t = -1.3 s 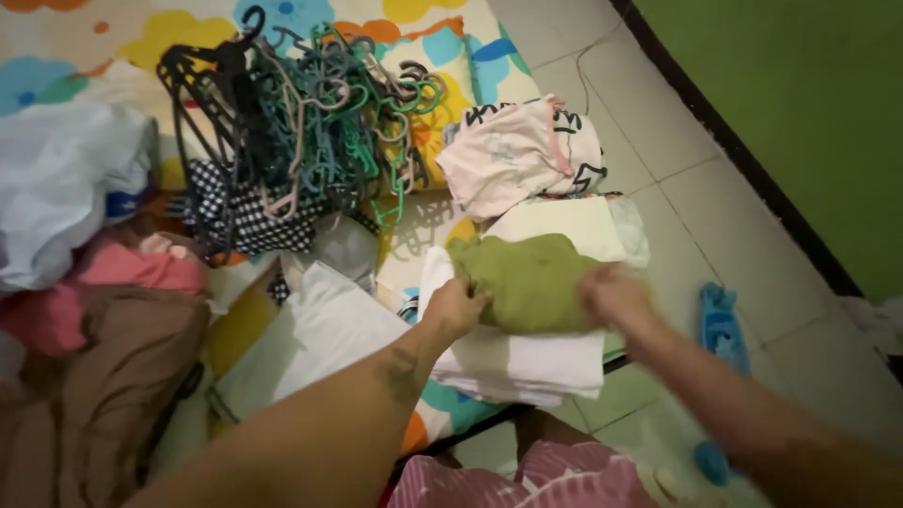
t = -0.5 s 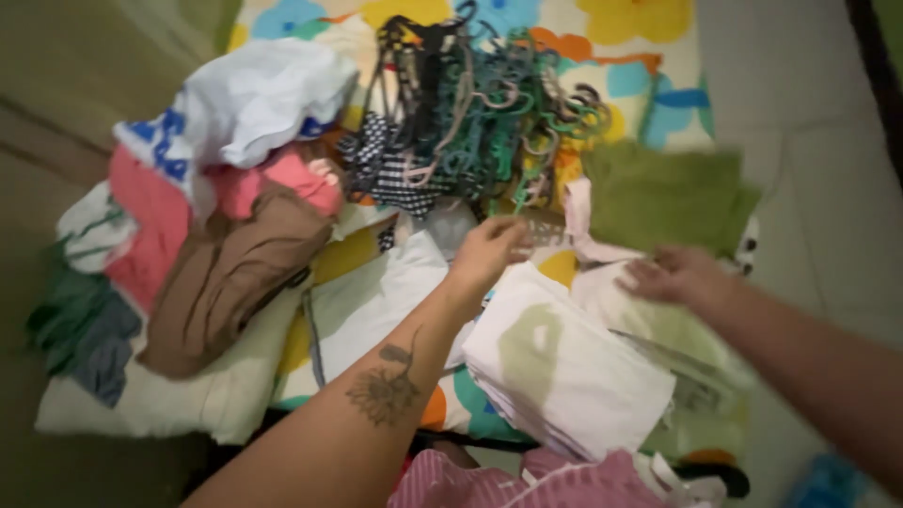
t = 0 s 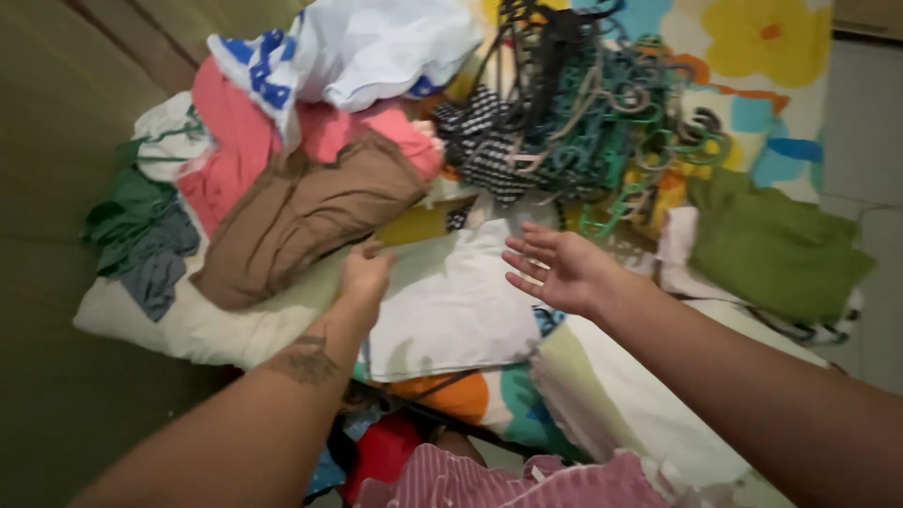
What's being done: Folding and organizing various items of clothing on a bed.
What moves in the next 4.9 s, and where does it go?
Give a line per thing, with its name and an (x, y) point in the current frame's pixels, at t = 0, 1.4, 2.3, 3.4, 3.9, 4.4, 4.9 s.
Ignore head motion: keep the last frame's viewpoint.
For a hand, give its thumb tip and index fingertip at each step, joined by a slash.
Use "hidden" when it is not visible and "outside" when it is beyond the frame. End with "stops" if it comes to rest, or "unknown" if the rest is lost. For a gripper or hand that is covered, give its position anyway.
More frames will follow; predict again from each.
brown shorts: (308, 219) (317, 158) (385, 226) (384, 280) (407, 283) (362, 263) (338, 318)
black plastic hanger: hidden (288, 148) (338, 72) (249, 173) (271, 195) (215, 186) (316, 192)
left hand: (397, 255)/(384, 246) (266, 114)/(266, 121) (285, 135)/(280, 130) (189, 171)/(189, 183) (223, 200)/(224, 215) (178, 183)/(176, 199) (302, 174)/(304, 190)
right hand: (529, 235)/(523, 228) (355, 196)/(357, 206) (538, 125)/(521, 83) (547, 268)/(528, 231) (609, 251)/(595, 226) (611, 215)/(603, 195) (509, 254)/(464, 250)

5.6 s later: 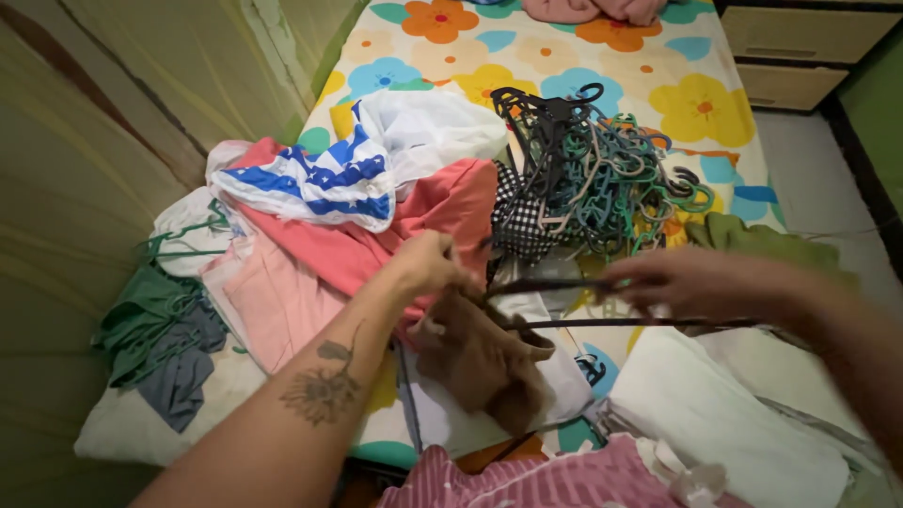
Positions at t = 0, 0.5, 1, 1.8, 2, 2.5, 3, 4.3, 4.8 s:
brown shorts: (480, 353) (452, 349) (447, 264) (563, 236) (591, 255) (581, 326) (698, 231) (796, 377) (763, 244)
black plastic hanger: (600, 286) (656, 128) (526, 128) hidden hidden hidden hidden hidden hidden
left hand: (473, 276)/(449, 268) (426, 261)/(427, 255) (444, 166)/(453, 160) (435, 137)/(408, 153) (447, 153)/(421, 161) (511, 205)/(570, 150) (660, 181)/(649, 157) (776, 350)/(742, 349) (516, 270)/(494, 258)
right hand: (632, 297)/(614, 286) (665, 178)/(658, 181) (517, 268)/(509, 261) (734, 196)/(730, 197) (759, 212)/(743, 189) (662, 235)/(647, 234) (843, 194)/(832, 174) (796, 361)/(758, 357) (666, 260)/(645, 279)

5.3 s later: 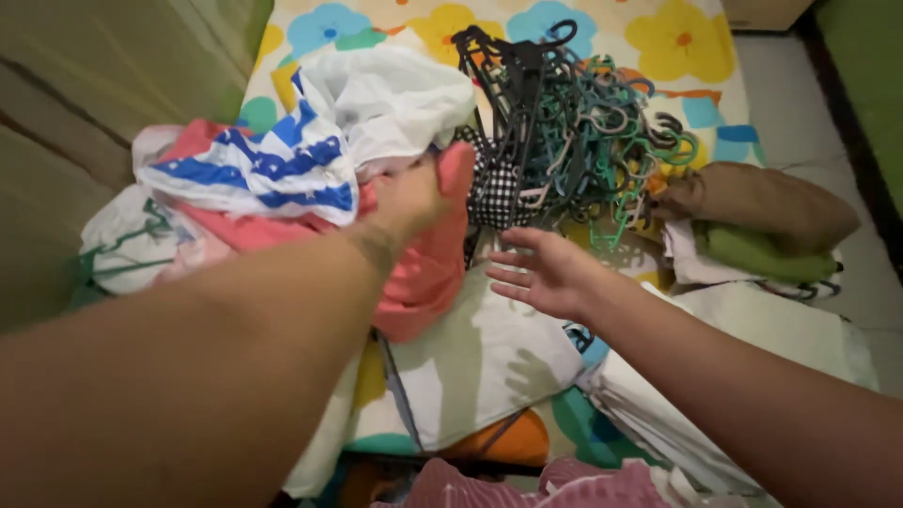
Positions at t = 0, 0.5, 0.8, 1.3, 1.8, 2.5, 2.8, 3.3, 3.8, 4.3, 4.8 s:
coral T-shirt: (416, 254) (408, 300) (496, 262) (663, 264) (517, 273) (495, 290) (450, 354) (455, 324) (429, 291) (450, 264) (512, 96)
black plastic hanger: hidden hidden hidden (693, 123) (501, 178) (450, 176) (521, 212) (534, 248) (736, 65) (516, 95) hidden
left hand: (449, 201)/(430, 155) (474, 384)/(473, 384) (408, 222)/(389, 194) (568, 191)/(567, 171) (417, 248)/(410, 214) (384, 316)/(366, 262) (441, 287)/(427, 248) (422, 184)/(419, 193) (322, 162)/(323, 154) (348, 148)/(352, 132) (458, 134)/(430, 74)
right hand: (512, 231)/(501, 237) (468, 313)/(452, 315) (635, 276)/(603, 253) outside (570, 159)/(567, 150) (617, 183)/(601, 172) (591, 219)/(571, 157) (600, 266)/(591, 263) (760, 202)/(763, 138) (475, 212)/(452, 218) unknown

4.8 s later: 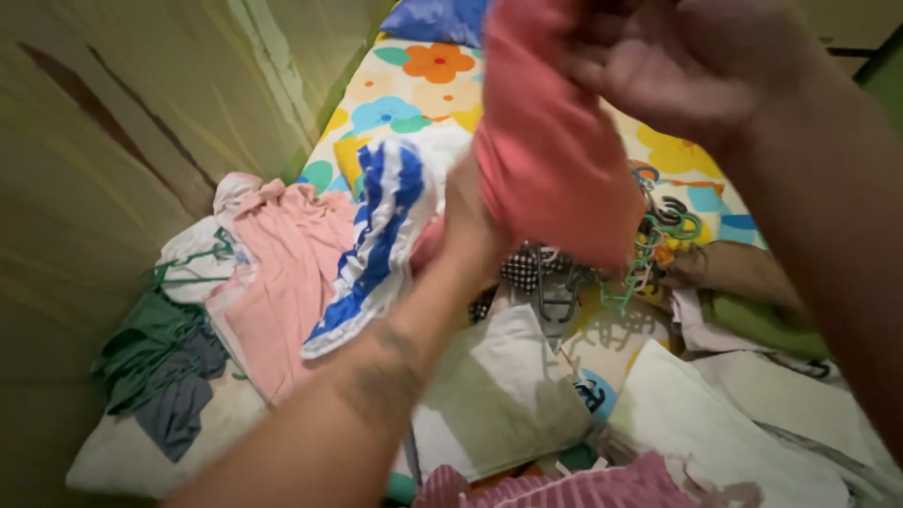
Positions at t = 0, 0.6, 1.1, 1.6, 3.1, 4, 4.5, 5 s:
coral T-shirt: (550, 155) (539, 337) (534, 367) (578, 407) (478, 399) (443, 291) (464, 253) (457, 175)
left hand: (520, 165)/(498, 132) (450, 252)/(513, 242) (281, 374)/(321, 345) (310, 385)/(337, 376) (190, 358)/(198, 362) (158, 247)/(187, 254) (220, 208)/(251, 216) (141, 84)/(177, 103)

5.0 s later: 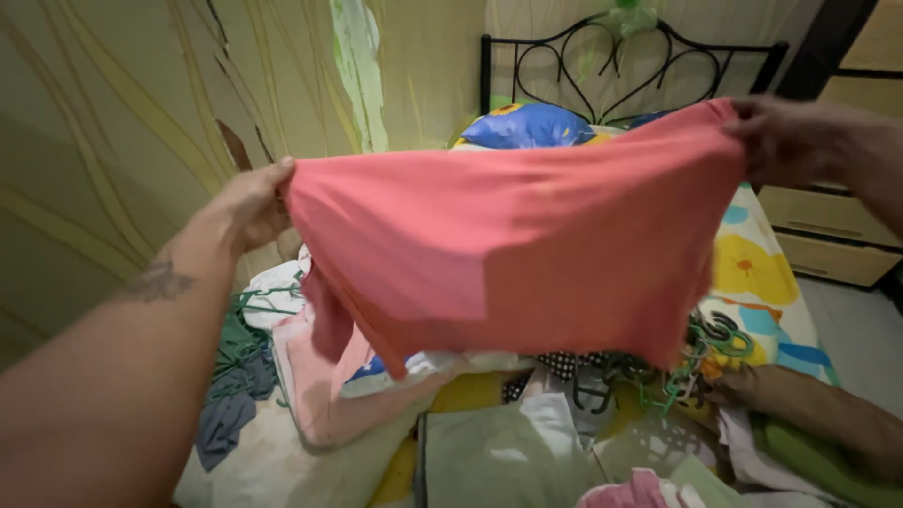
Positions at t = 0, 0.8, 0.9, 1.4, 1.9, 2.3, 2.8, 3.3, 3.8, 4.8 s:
coral T-shirt: (515, 254) (507, 243) (513, 248) (573, 302) (539, 328) (544, 400) (478, 282) (577, 334) (550, 314) (504, 329)
left hand: (287, 159)/(306, 174) (270, 151)/(255, 173) (239, 159)/(235, 184) (483, 75)/(498, 77) (383, 209)/(395, 204) (387, 265)/(394, 251) (477, 184)/(471, 132) (500, 376)/(502, 358) (467, 230)/(461, 221) (455, 334)/(455, 289)
right hand: (733, 121)/(716, 120) (768, 99)/(784, 84) (776, 107)/(790, 93) (616, 56)/(619, 55) (788, 273)/(815, 267) (673, 244)/(670, 245) (485, 180)/(484, 171) (627, 169)/(623, 170) (670, 234)/(650, 240) (530, 235)/(532, 230)

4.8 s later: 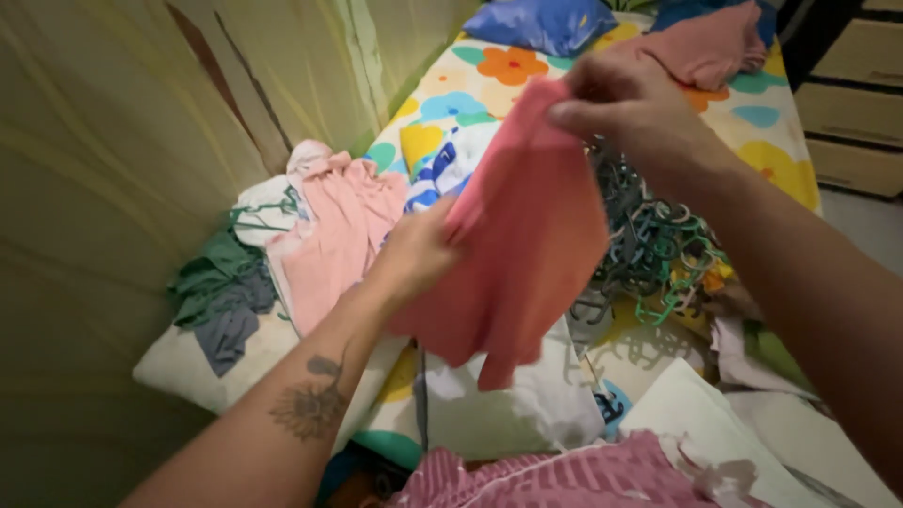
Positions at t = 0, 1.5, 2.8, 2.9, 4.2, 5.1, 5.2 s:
coral T-shirt: (515, 240) (510, 389) (508, 408) stops
white garment with blue stars and stripes: (449, 167) (449, 167) (444, 194) (361, 195) stops
light pink garment: (336, 233) (336, 233) (365, 243) (364, 240) (205, 205) (223, 277) (220, 270)
pale pink plastic hanger: hidden hidden hidden hidden (331, 206) (338, 213) (349, 213)
left hand: (458, 243)/(459, 193) (454, 418)/(426, 413) (401, 331)/(385, 308) (392, 317)/(380, 302) (280, 249)/(268, 254) (314, 294)/(316, 270) (321, 297)/(319, 270)
right hand: (552, 128)/(555, 122) (569, 394)/(584, 381) (480, 238)/(478, 245) (477, 267)/(479, 262) (341, 179)/(339, 200) (356, 178)/(375, 152) (370, 179)/(378, 162)

